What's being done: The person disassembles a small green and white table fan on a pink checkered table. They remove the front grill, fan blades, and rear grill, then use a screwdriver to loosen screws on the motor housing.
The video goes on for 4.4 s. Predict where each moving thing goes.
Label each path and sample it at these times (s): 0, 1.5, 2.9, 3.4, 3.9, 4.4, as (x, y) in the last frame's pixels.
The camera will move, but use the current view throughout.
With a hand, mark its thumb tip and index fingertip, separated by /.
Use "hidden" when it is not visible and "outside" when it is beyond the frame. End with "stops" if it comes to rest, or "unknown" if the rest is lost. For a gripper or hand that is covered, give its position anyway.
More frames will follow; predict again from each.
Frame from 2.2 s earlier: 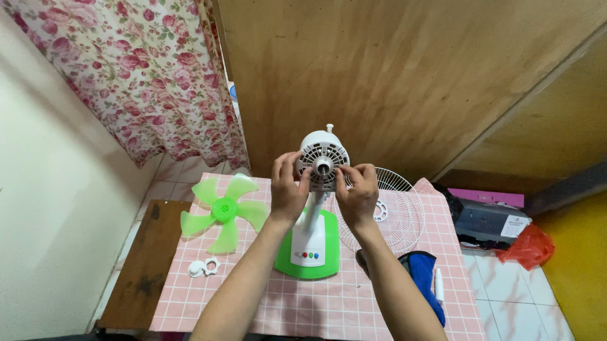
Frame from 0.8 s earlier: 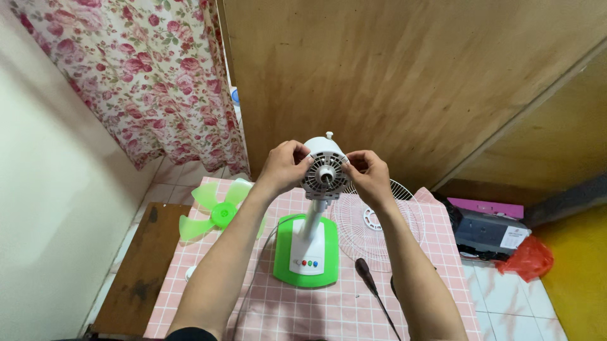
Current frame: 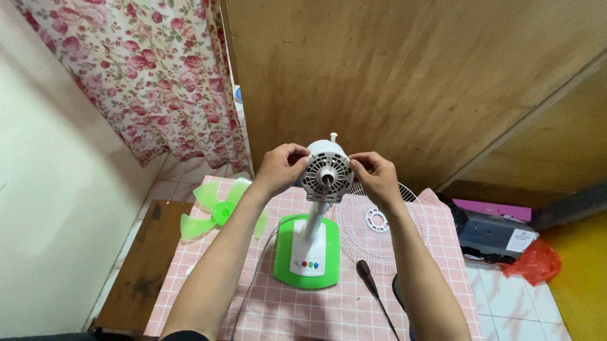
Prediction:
dark-handled screwdriver: (373, 287) (373, 287) (379, 292) outside outside (336, 335)
small metal screw: hidden hidden (349, 299) (362, 251) (331, 201) (326, 198)
left hand: (308, 158)/(307, 154) (308, 196)/(306, 195) (350, 300)/(344, 291) (359, 257)/(361, 242) (333, 212)/(328, 201) (327, 208)/(323, 199)
right hand: (351, 162)/(348, 159) (337, 199)/(340, 199) (369, 294)/(372, 291) (385, 278)/(388, 269) (344, 279)/(376, 281) (332, 269)/(361, 270)

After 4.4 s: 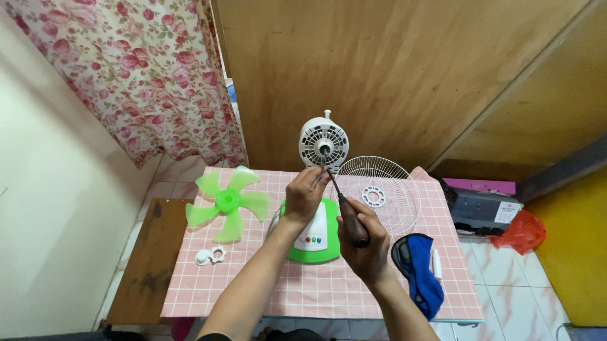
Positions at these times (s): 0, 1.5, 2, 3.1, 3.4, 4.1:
dark-handled screwdriver: (347, 210) (335, 202) (340, 209) (326, 230) (333, 236) (341, 220)
left hand: (328, 177)/(323, 169) (334, 202)/(337, 189) (337, 207)/(340, 196) (322, 181)/(329, 184) (328, 185)/(334, 188) (323, 163)/(321, 160)
right hand: (336, 222)/(361, 216) (335, 234)/(345, 223) (331, 242)/(346, 220) (336, 250)/(338, 227) (333, 243)/(336, 225) (341, 225)/(338, 221)

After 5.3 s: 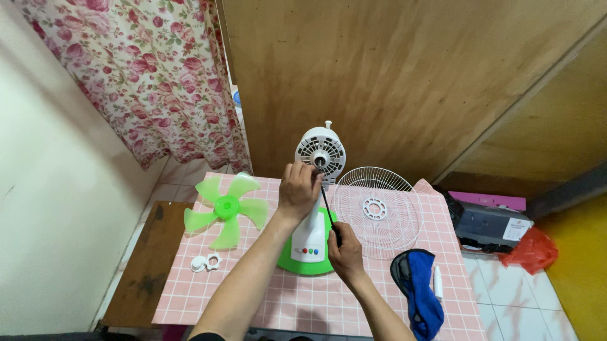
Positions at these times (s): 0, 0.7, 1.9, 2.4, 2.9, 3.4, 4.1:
dark-handled screwdriver: (331, 220) (334, 226) (384, 286) (385, 290) (378, 270) (360, 231) (354, 231)
small metal screw: hidden hidden (355, 282) (355, 284) hidden hidden (343, 181)
left hand: (321, 176)/(314, 172) (316, 178)/(310, 175) (354, 286)/(352, 283) (354, 288)/(351, 285) (352, 248)/(347, 242) (340, 196)/(339, 185) (347, 196)/(347, 182)
right hand: (331, 232)/(333, 225) (334, 239)/(336, 233) (384, 293)/(384, 288) (385, 299)/(385, 293) (377, 279)/(375, 270) (359, 235)/(354, 227) (353, 218)/(349, 212)

